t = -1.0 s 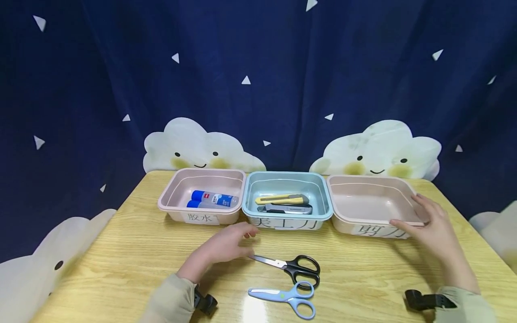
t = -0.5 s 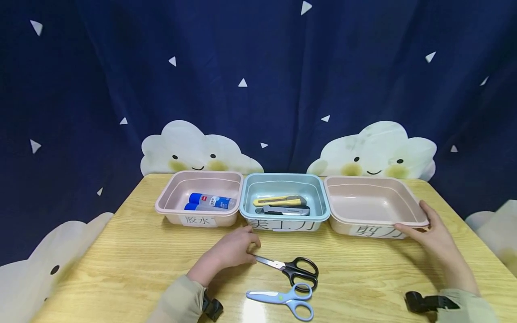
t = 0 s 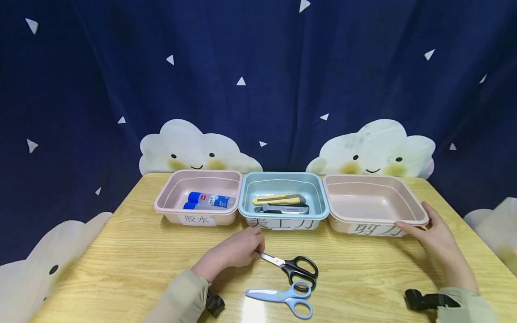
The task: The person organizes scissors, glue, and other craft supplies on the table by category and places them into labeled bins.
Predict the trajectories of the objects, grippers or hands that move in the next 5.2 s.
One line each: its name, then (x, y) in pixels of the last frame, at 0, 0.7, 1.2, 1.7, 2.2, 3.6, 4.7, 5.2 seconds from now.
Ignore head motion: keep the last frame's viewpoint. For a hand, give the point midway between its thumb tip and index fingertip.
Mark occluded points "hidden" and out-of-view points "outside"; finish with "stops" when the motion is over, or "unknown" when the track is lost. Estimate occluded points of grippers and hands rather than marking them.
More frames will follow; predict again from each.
black-handled scissors: (289, 266) (295, 259) (308, 243) (331, 213) (347, 199) (366, 204) (369, 209) (369, 209)
left hand: (262, 253) (276, 249) (287, 234) (308, 211) (327, 199) (352, 200) (353, 208) (332, 222)

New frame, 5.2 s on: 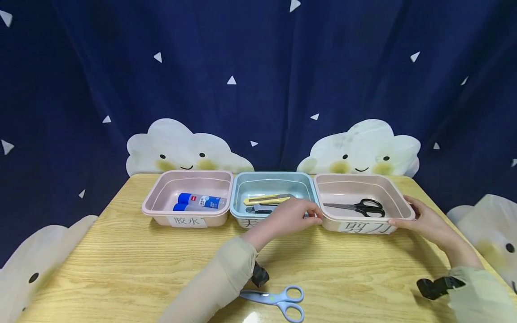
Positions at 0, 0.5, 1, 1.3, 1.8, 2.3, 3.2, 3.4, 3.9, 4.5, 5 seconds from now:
light blue scissors: (277, 300) (277, 300) (277, 300) (278, 299) (278, 300) (284, 279) (304, 251) (314, 244) (337, 219) (353, 202) (354, 198)
left hand: (323, 221) (301, 245) (280, 275) (272, 290) (263, 290) (272, 276) (296, 251) (305, 245) (328, 221) (344, 203) (347, 197)

